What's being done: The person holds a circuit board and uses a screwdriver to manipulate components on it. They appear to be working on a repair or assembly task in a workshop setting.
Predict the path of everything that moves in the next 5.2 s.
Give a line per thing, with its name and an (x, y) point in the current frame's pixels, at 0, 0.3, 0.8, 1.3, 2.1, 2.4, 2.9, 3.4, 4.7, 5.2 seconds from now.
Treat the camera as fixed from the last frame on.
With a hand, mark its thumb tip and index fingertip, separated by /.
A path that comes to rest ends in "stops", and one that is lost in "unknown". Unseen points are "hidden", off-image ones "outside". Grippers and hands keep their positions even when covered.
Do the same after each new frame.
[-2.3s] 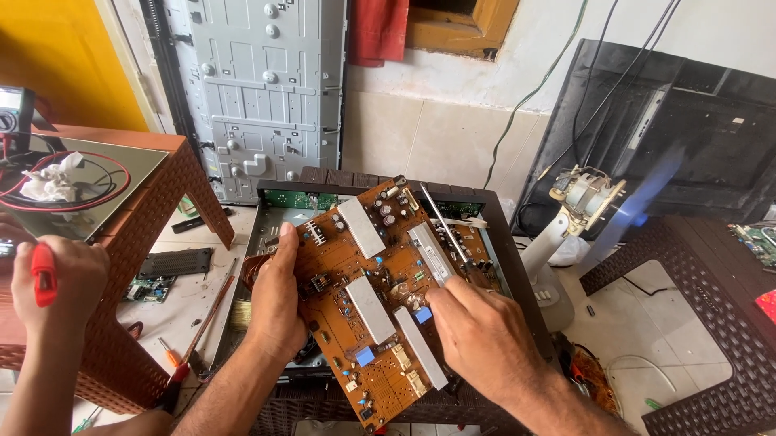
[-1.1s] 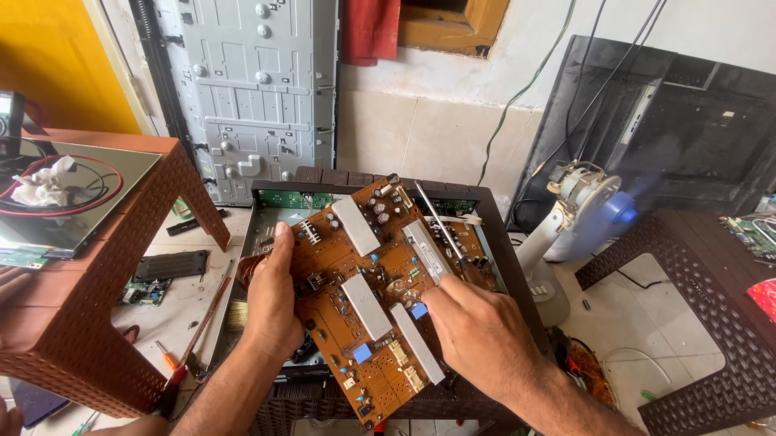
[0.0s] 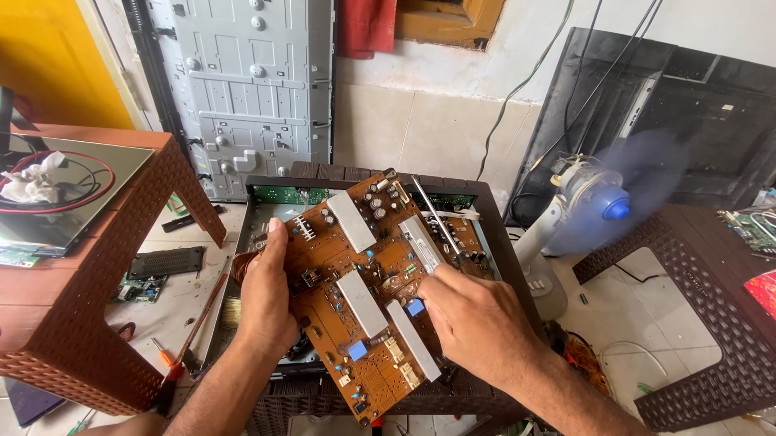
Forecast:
small screwdriver: (417, 291) (418, 292) (427, 296) (422, 298) (421, 290) (415, 291) (419, 284) (403, 282) (399, 288) (408, 277)
left hand: (278, 223)/(283, 228) (276, 222)/(304, 222) (275, 221)/(284, 229) (277, 222)/(283, 228) (274, 220)/(297, 227) (277, 221)/(286, 230) (276, 220)/(290, 226) (276, 222)/(286, 229) (274, 224)/(314, 232) (274, 220)/(298, 232)
right hand: (428, 301)/(427, 303) (427, 305)/(424, 301) (438, 305)/(435, 302) (433, 303)/(432, 309) (433, 298)/(428, 291) (441, 290)/(432, 295) (432, 286)/(428, 291) (417, 286)/(413, 284) (414, 284)/(401, 295) (420, 282)/(419, 278)

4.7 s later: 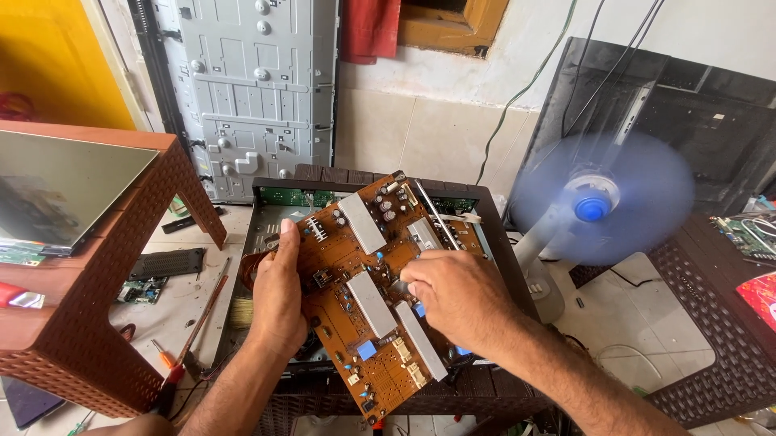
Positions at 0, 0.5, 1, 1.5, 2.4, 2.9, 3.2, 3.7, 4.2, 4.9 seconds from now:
left hand: (287, 224)/(322, 233) (287, 221)/(306, 233) (287, 220)/(315, 232) (299, 203)/(279, 244) (301, 202)/(278, 243) (302, 204)/(280, 240) (301, 202)/(280, 241) (300, 207)/(287, 242) (293, 214)/(296, 241) (292, 218)/(311, 234)
right hand: (420, 285)/(407, 295) (426, 282)/(425, 279) (421, 287)/(415, 276) (425, 287)/(407, 274) (424, 288)/(409, 275) (423, 289)/(408, 282) (421, 290)/(407, 284) (425, 286)/(409, 276) (425, 281)/(410, 279) (417, 287)/(407, 284)

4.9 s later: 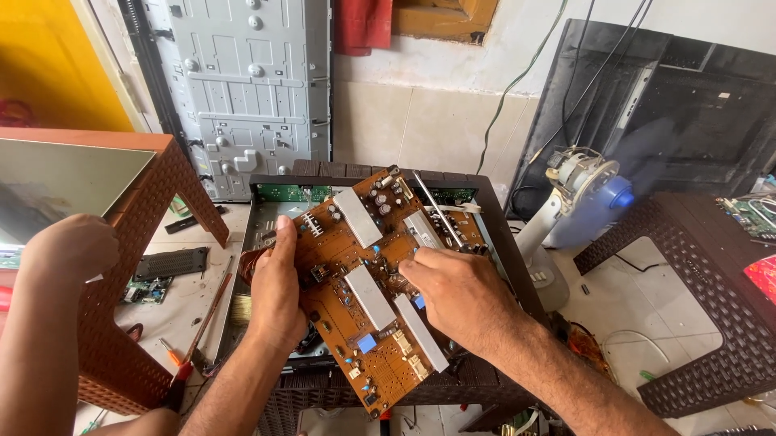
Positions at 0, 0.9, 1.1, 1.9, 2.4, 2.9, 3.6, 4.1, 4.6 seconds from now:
right hand: (414, 278)/(404, 276) (424, 279)/(402, 272) (421, 276)/(404, 265) (416, 275)/(406, 277) (417, 276)/(410, 262) (420, 282)/(403, 272) (423, 269)/(428, 280) (423, 281)/(408, 272) (421, 281)/(409, 269)

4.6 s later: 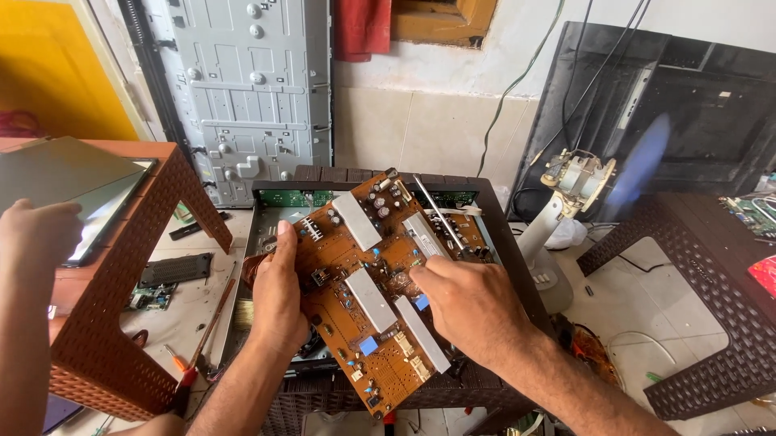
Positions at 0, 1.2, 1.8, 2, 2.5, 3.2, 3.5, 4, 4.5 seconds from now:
left hand: (285, 221)/(317, 228) (287, 222)/(322, 225) (284, 222)/(318, 230) (284, 221)/(322, 229) (284, 221)/(320, 228) (286, 223)/(313, 228) (286, 220)/(306, 238) (282, 224)/(304, 234) (279, 222)/(300, 246)
right hand: (423, 284)/(411, 272) (423, 283)/(413, 269) (422, 285)/(411, 274) (417, 281)/(413, 273) (413, 284)/(414, 280) (426, 285)/(424, 280) (431, 287)/(423, 284) (433, 279)/(429, 263) (426, 295)/(423, 292)

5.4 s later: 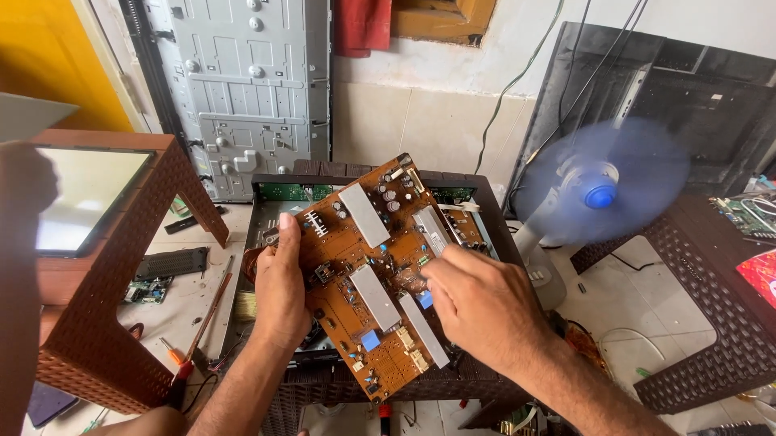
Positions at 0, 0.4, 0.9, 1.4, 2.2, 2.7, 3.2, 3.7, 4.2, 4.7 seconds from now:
left hand: (286, 214)/(329, 233) (286, 216)/(306, 241) (284, 216)/(295, 246) (284, 215)/(298, 241) (285, 215)/(301, 242) (283, 217)/(296, 229) (286, 214)/(309, 229) (285, 214)/(299, 234) (285, 214)/(321, 220) (285, 215)/(307, 231)

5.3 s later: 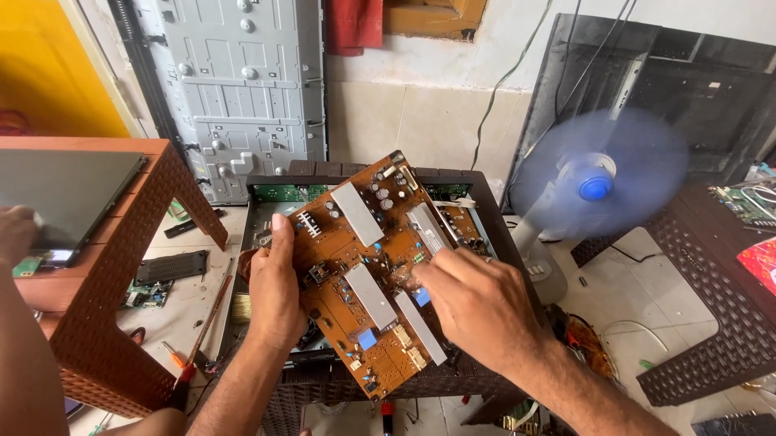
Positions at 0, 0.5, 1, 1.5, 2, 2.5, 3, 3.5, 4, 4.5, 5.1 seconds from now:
left hand: (278, 214)/(310, 238) (277, 215)/(304, 233) (279, 214)/(313, 226) (276, 215)/(307, 227) (276, 216)/(307, 228) (277, 217)/(306, 227) (279, 215)/(309, 220) (278, 215)/(308, 230) (277, 213)/(309, 230) (279, 212)/(318, 229) (285, 201)/(309, 231)

